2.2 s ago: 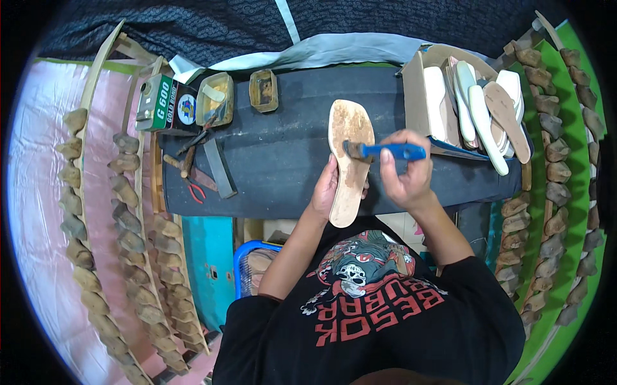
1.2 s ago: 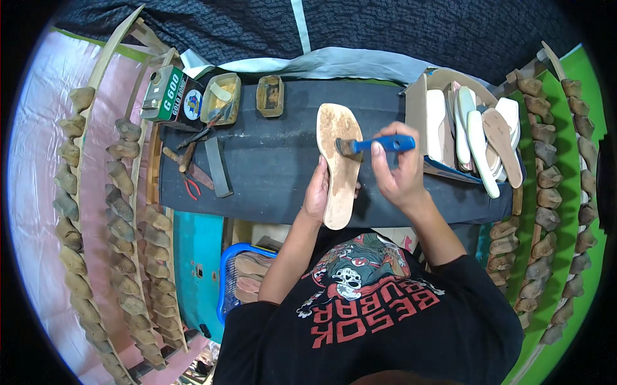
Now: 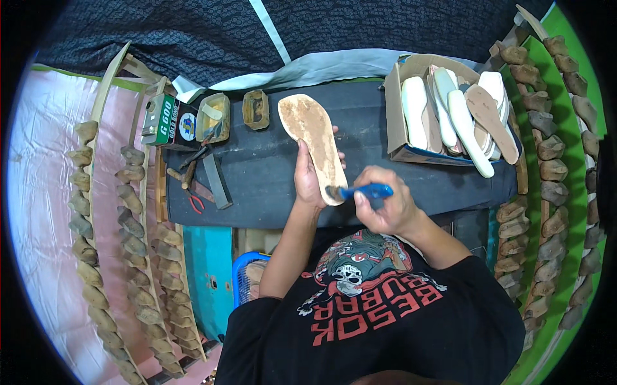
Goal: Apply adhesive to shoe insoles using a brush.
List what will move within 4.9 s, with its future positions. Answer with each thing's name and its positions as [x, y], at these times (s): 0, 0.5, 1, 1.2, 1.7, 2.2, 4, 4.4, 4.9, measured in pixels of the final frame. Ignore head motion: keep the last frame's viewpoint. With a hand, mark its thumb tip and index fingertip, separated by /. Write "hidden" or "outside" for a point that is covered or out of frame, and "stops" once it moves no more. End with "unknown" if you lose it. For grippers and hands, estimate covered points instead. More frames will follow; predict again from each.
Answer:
tan and white shoe insole: [318, 146] [332, 148] [346, 152] [341, 151] [338, 147] [331, 144] [249, 173] [239, 153] [263, 134]
blue-handled glue brush: [360, 192] [374, 177] [381, 154] [368, 216] [365, 189] [378, 153] [261, 104] [257, 97] [301, 170]
left hand: [296, 142]/[326, 126] [311, 142]/[347, 134] [324, 143]/[360, 140] [319, 141]/[354, 138] [321, 139]/[353, 136] [308, 134]/[347, 129] [236, 170]/[256, 164] [226, 153]/[244, 138] [242, 134]/[265, 115]
right hand: [357, 194]/[365, 176] [371, 183]/[378, 164] [379, 164]/[383, 141] [368, 217]/[368, 205] [360, 192]/[368, 170] [369, 156]/[378, 133] [261, 104]/[265, 100] [259, 98]/[260, 92] [302, 169]/[303, 153]

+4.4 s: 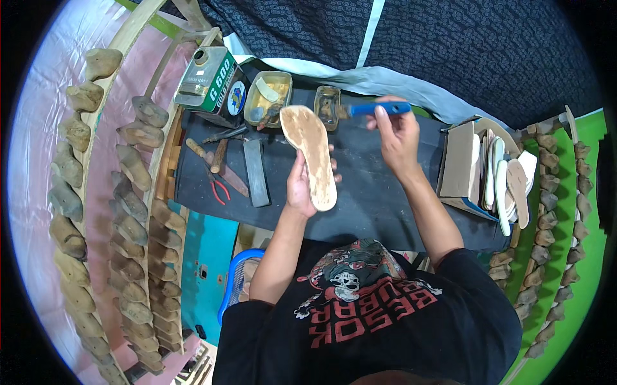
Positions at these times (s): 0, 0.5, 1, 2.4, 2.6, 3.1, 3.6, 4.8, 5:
tan and white shoe insole: [314, 156] [365, 151] [394, 165] [421, 163] [426, 165] [420, 171] [387, 171] [309, 135] [316, 138]
blue-handled glue brush: [372, 110] [422, 213] [463, 213] [462, 229] [479, 206] [471, 198] [432, 188] [337, 124] [333, 118]
left hand: [298, 151]/[324, 141] [344, 144]/[376, 134] [377, 161]/[406, 147] [406, 160]/[434, 154] [410, 160]/[436, 154] [406, 167]/[427, 161] [369, 169]/[392, 171] [297, 148]/[308, 130] [305, 152]/[315, 134]
right hand: [376, 112]/[377, 105] [420, 211]/[430, 199] [454, 220]/[468, 208] [458, 227]/[470, 216] [473, 209]/[482, 199] [466, 201]/[475, 191] [428, 190]/[437, 178] [354, 140]/[353, 121] [362, 161]/[367, 141]

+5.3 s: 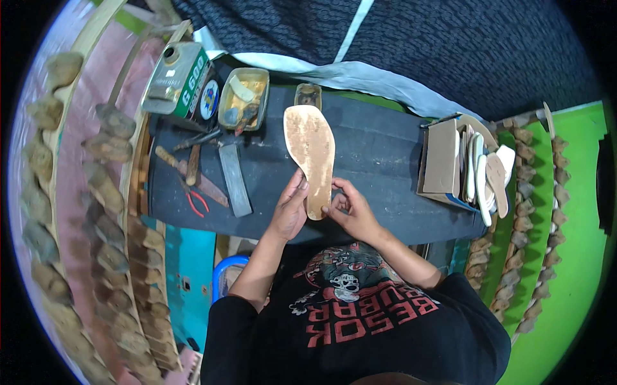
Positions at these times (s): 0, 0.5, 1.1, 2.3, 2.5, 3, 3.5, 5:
tan and white shoe insole: [315, 161] [317, 207] [289, 264] [254, 286] [253, 289] hidden hidden hidden
tan and white shoe insole: [482, 191] [482, 191] [482, 191] [482, 191] [482, 191] [482, 191] [482, 191] [423, 199]
left hand: [306, 182]/[309, 162] [334, 242]/[317, 222] [310, 280]/[299, 270] [270, 295]/[264, 290] [274, 292]/[274, 288] [287, 252]/[289, 247] [335, 255]/[338, 250] [419, 203]/[419, 188]
right hand: [325, 209]/[327, 181] [343, 234]/[335, 217] [316, 272]/[306, 265] [321, 267]/[320, 262] [325, 264]/[325, 260] [355, 265]/[353, 260] [466, 221]/[470, 216] [436, 219]/[436, 208]

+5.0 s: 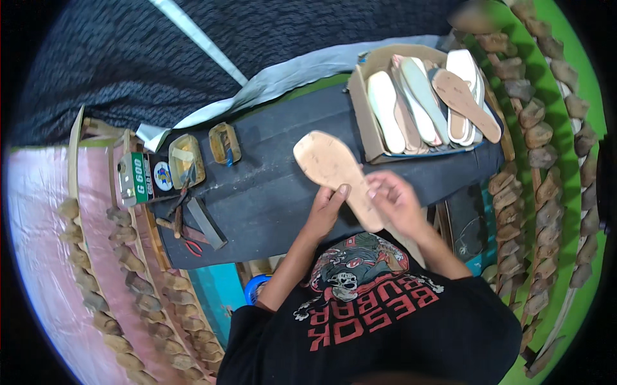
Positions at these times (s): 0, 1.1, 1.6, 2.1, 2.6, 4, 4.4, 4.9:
blue-handled glue brush: [228, 153] [225, 145] [221, 132] [201, 121] [203, 123] [206, 148] [232, 238] [227, 226]
tan and white shoe insole: [343, 178] [268, 209] [264, 207] [260, 205] [252, 209] [245, 213] [252, 202] [251, 208]
left hand: [343, 184]/[347, 165] [248, 202]/[278, 199] [246, 200]/[273, 197] [240, 200]/[266, 192] [232, 204]/[257, 194] [224, 209]/[253, 199] [228, 199]/[261, 194] [227, 205]/[264, 202]
right hand: [370, 194]/[367, 181] [228, 148]/[229, 141] [220, 134]/[231, 127] [203, 127]/[208, 119] [206, 127]/[210, 120] [208, 139]/[211, 132] [246, 241]/[234, 232] [244, 227]/[230, 220]

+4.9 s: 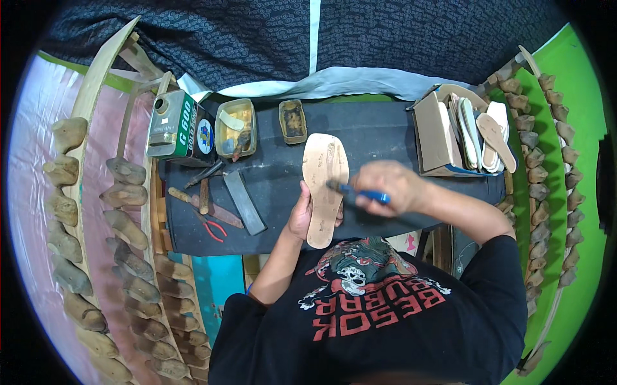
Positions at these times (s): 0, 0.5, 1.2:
blue-handled glue brush: [358, 192] [361, 169] [350, 220]
left hand: [297, 182]/[341, 186] [302, 182]/[348, 190] [308, 187]/[349, 194]
right hand: [357, 199]/[356, 187] [364, 186]/[362, 172] [363, 226]/[353, 218]

